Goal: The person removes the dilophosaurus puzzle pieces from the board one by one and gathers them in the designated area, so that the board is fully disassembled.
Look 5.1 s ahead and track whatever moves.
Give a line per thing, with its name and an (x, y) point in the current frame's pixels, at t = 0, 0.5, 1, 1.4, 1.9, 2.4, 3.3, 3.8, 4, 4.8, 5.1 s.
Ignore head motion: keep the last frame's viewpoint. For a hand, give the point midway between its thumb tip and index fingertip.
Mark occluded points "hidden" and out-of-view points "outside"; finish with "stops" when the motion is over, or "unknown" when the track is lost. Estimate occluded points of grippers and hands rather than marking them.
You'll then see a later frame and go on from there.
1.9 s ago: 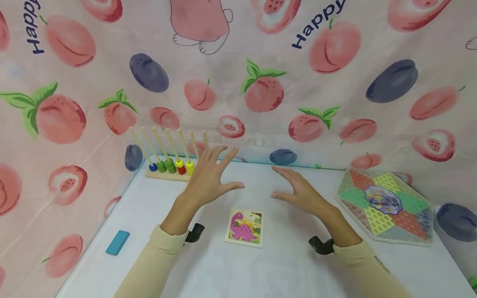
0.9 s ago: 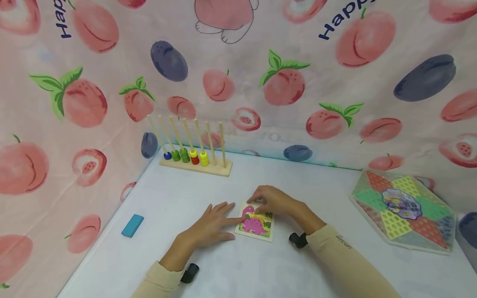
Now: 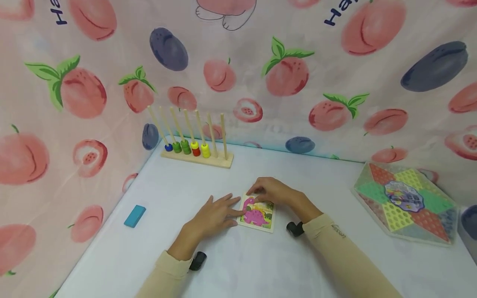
puzzle piece with pink dinosaur head: (250, 201) (250, 201) (249, 201) (250, 199) (253, 197) (273, 180) (286, 183) (286, 182) (287, 182) hidden hidden
right hand: (252, 199) (252, 198) (250, 198) (251, 199) (254, 195) (273, 177) (286, 181) (286, 181) (286, 181) (267, 183) (259, 191)

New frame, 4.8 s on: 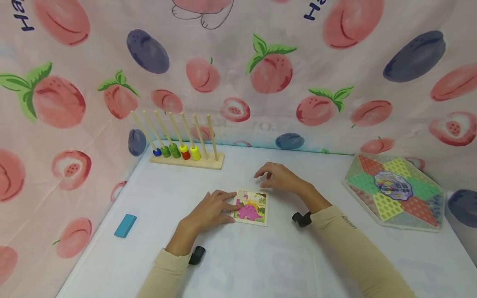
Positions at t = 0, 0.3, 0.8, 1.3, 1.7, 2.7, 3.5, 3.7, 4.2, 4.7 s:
right hand: (259, 182) (251, 191) (249, 197) stops

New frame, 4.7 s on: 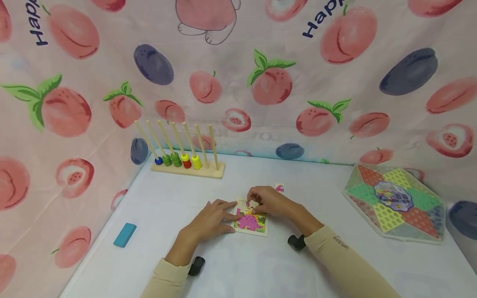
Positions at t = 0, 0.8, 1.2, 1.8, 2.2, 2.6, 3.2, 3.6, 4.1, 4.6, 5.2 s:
cream puzzle piece with small pink tab: (253, 204) (273, 184) (286, 185) (295, 190) (295, 189) (294, 189) (295, 189) (296, 188) hidden hidden hidden
right hand: (250, 208) (271, 185) (285, 186) (296, 190) (297, 189) (296, 189) (296, 189) (294, 186) (288, 185) (283, 185) (267, 195)

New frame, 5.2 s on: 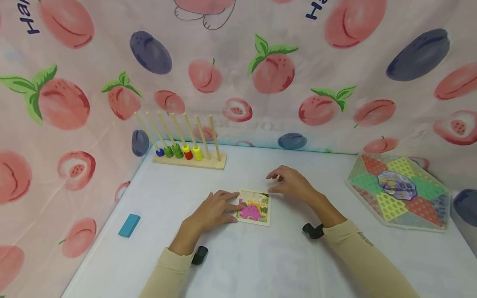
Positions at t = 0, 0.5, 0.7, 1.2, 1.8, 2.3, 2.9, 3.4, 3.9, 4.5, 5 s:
puzzle piece with dark foliage: (264, 198) (264, 198) (264, 198) (264, 197) (263, 197) (274, 184) (308, 171) (317, 178) stops
right hand: (269, 186) (261, 202) (261, 204) (262, 203) (260, 202) (272, 186) (305, 171) (316, 179) (317, 181) (318, 178) (318, 176)

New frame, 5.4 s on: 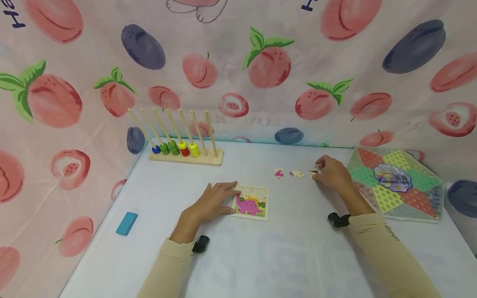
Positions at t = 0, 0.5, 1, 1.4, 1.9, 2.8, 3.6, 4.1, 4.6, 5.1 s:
puzzle piece with pink dinosaur neck: (241, 201) (241, 201) (241, 201) (241, 201) (241, 201) (240, 199) (242, 197) (264, 180) (279, 182) (278, 186)
right hand: (316, 170) (306, 168) (266, 179) (250, 193) (246, 201) (244, 203) (244, 201) (266, 183) (284, 184) (281, 186)

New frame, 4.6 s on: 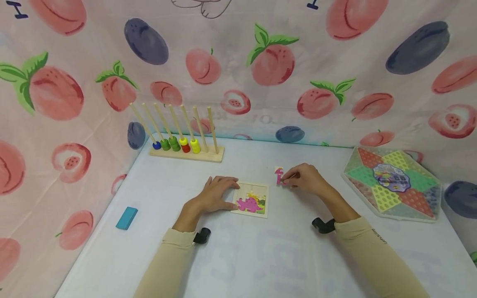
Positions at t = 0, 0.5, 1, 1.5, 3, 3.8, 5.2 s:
puzzle piece with pink back and yellow spikes: (251, 199) (251, 199) (251, 199) (251, 199) (251, 199) (252, 198) (269, 187)
right hand: (284, 182) (281, 184) (281, 184) (281, 184) (252, 198) (253, 200) (267, 190)

